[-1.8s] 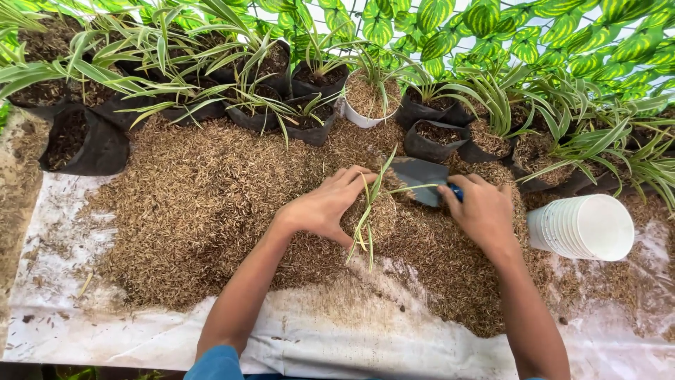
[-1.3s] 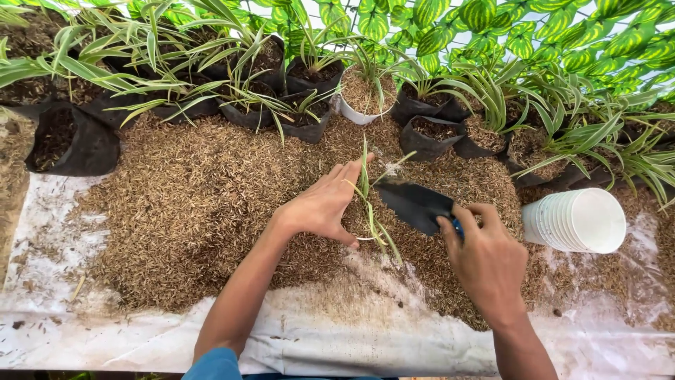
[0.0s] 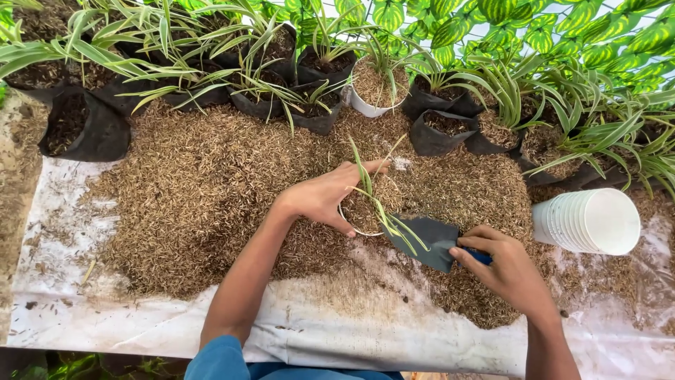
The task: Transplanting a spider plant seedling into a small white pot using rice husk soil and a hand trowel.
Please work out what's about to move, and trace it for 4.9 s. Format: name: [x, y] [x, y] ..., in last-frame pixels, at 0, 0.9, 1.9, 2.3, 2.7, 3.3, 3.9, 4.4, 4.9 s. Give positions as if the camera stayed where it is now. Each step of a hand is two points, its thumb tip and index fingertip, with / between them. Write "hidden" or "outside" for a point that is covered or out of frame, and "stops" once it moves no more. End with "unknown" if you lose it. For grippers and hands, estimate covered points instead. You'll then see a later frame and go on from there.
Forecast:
small white pot with spider plant seedling: [369, 206] [370, 204] [370, 203] [374, 202] [379, 191] [373, 180] [364, 179] [381, 220] [381, 217]
hand trowel with blue handle: [441, 246] [406, 244] [425, 210] [477, 232] [460, 305] [437, 240] [400, 229] [441, 184] [390, 128]
left hand: [354, 237]/[388, 161] [347, 239]/[387, 159] [356, 242]/[382, 151] [363, 240]/[374, 154] [368, 230]/[371, 126] [375, 220]/[352, 106] [354, 223]/[349, 115] [355, 249]/[410, 160] [363, 257]/[401, 144]
right hand: [452, 254]/[452, 240] [419, 255]/[422, 241] [441, 220]/[445, 215] [486, 264]/[496, 240] [478, 329]/[474, 316] [446, 272]/[442, 270] [397, 250]/[402, 243] [456, 207]/[463, 195] [420, 147]/[406, 125]

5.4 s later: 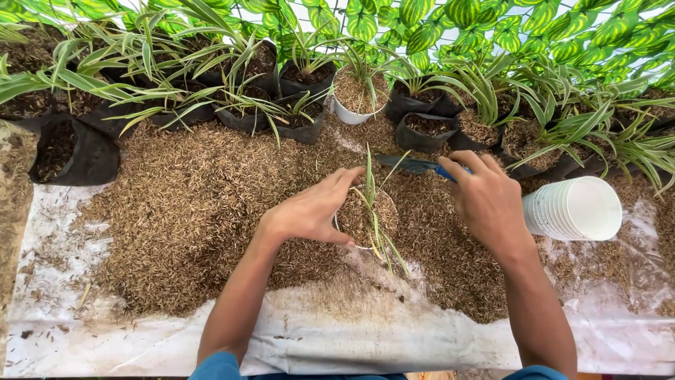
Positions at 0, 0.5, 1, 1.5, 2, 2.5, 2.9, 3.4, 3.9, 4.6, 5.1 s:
small white pot with spider plant seedling: [367, 218] [371, 221] [370, 220] [370, 217] [342, 181] [333, 176] [334, 176] [336, 175] [338, 178] [339, 177] [363, 195]
hand trowel with blue handle: [424, 167] [413, 154] [415, 155] [419, 169] [394, 171] [363, 213] [373, 219] [362, 241] [387, 221] [370, 216] [410, 186]
left hand: [348, 249]/[364, 164] [354, 259]/[365, 184] [352, 258]/[364, 187] [356, 255]/[375, 188] [344, 235]/[333, 121] [332, 225]/[320, 113] [342, 219]/[317, 113] [343, 219]/[321, 114] [345, 221]/[323, 115] [347, 221]/[320, 113] [361, 238]/[364, 137]
right hand: [453, 183]/[442, 161] [425, 192]/[423, 160] [463, 192]/[433, 157] [461, 188]/[433, 177] [406, 204]/[412, 174] [363, 239]/[363, 213] [391, 254]/[379, 225] [392, 280]/[367, 238] [404, 259]/[392, 215] [365, 244]/[356, 201] [412, 227]/[415, 204]

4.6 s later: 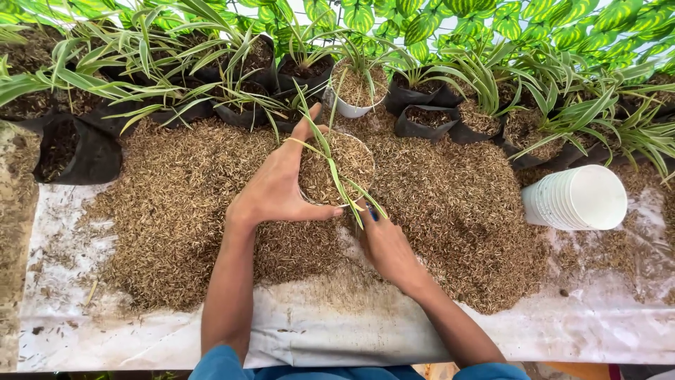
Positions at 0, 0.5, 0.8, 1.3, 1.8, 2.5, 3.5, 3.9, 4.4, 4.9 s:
small white pot with spider plant seedling: [336, 169] [361, 187] [366, 187] [371, 180] stops
hand trowel with blue handle: [370, 209] [409, 178] [425, 174] [425, 164] [507, 174] [449, 170] [430, 174] [436, 188] [429, 179] [425, 175]
left hand: [345, 213]/[315, 104] [360, 230]/[361, 129] [361, 225]/[360, 144] [367, 215]/[356, 145] [379, 211]/[353, 158] [378, 212]/[353, 153] [371, 214]/[353, 143] [373, 215]/[355, 143] [365, 213]/[357, 136] [361, 218]/[361, 143]
right hand: [365, 237]/[355, 194] [412, 218]/[415, 196] [435, 204]/[435, 187] [439, 182]/[447, 166] [530, 182]/[528, 172] [452, 175]/[457, 168] [445, 174]/[446, 173] [448, 185]/[446, 181] [445, 180]/[448, 175] [444, 177]/[446, 173]

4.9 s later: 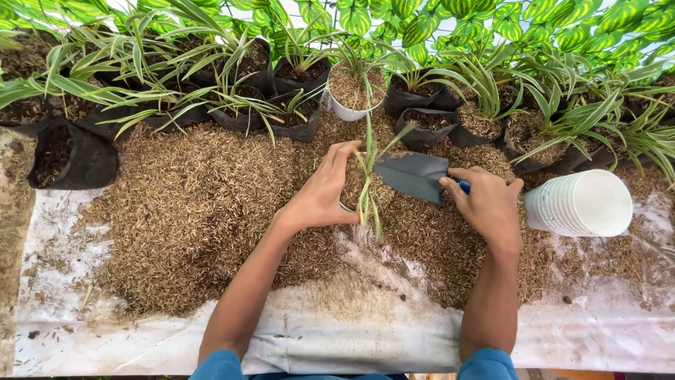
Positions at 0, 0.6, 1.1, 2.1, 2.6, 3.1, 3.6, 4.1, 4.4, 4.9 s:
hand trowel with blue handle: [425, 177] [484, 149] [453, 164] [461, 165] [457, 165] [458, 168] [463, 165] [457, 169] stops
left hand: [359, 223]/[359, 146] [365, 229]/[358, 148] [375, 227]/[357, 152] [360, 223]/[364, 149] [375, 230]/[364, 147] [367, 220]/[361, 141] [350, 223]/[350, 135] [359, 220]/[342, 128] stops
right hand: [444, 180]/[447, 175] [483, 150]/[473, 158] [445, 173]/[434, 182] [451, 166]/[444, 169] [440, 168]/[441, 172] [445, 171]/[443, 169] [449, 170]/[444, 166] [445, 171]/[440, 164] [444, 169]/[440, 167] [444, 170]/[443, 171]

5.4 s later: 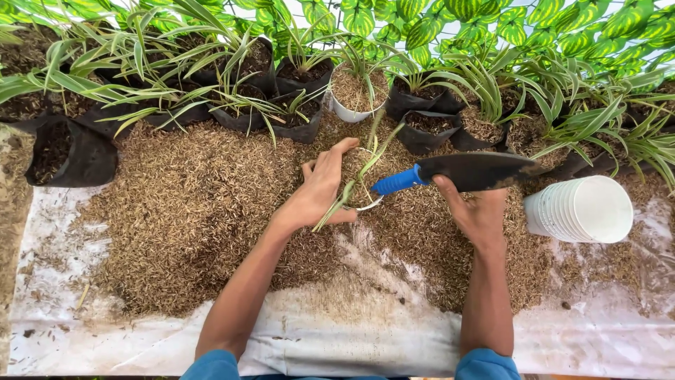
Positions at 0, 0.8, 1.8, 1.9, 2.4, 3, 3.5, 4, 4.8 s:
small white pot with spider plant seedling: [356, 180] [357, 182] [359, 183] [359, 184] [363, 189] [362, 193] [362, 193] [360, 195] [343, 189]
hand trowel with blue handle: [454, 173] [455, 173] [459, 175] [466, 176] [458, 178] [497, 154] [421, 159] [398, 141] [384, 149]
left hand: [354, 218]/[354, 141] [362, 221]/[354, 137] [361, 221]/[354, 140] [352, 223]/[354, 142] [349, 230]/[363, 146] [351, 231]/[364, 154] [356, 236]/[363, 158] [349, 240]/[361, 159] [332, 233]/[345, 136]
right hand: [438, 175]/[436, 177] [444, 175]/[441, 174] [444, 176]/[443, 179] [450, 177]/[449, 177] [444, 179]/[444, 181] [471, 169]/[460, 157] [440, 188]/[441, 166] [414, 173]/[410, 149] [412, 175]/[392, 152]

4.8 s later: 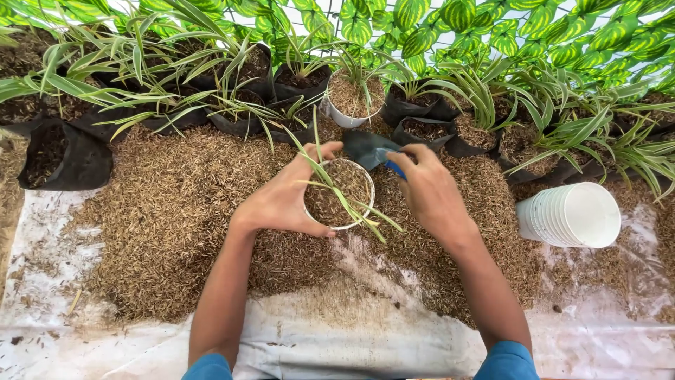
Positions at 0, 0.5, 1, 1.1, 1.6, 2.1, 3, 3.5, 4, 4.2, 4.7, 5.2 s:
small white pot with spider plant seedling: [340, 194] [335, 172] [328, 161] [330, 162] [333, 166] [334, 166] [367, 198] stops
hand trowel with blue handle: [380, 155] [424, 191] [363, 223] [358, 226] [405, 211] [378, 258] [474, 186] [480, 189] [465, 185] [460, 183] [455, 179] [450, 183]
left hand: [329, 238]/[342, 142] [339, 216]/[317, 119] [342, 199]/[303, 109] [343, 198]/[305, 110] [344, 202]/[310, 113] [346, 202]/[311, 114] [362, 234]/[359, 156] [364, 233]/[358, 149] [368, 228]/[360, 149] stops
right hand: [407, 181]/[388, 158] [448, 201]/[451, 191] [367, 251]/[380, 222] [361, 259]/[374, 227] [403, 248]/[415, 220] [396, 286]/[394, 260] [494, 202]/[497, 182] [498, 203]/[494, 180] [469, 190]/[481, 178] [463, 187]/[474, 176] [458, 185]/[473, 177] [455, 185]/[470, 179]

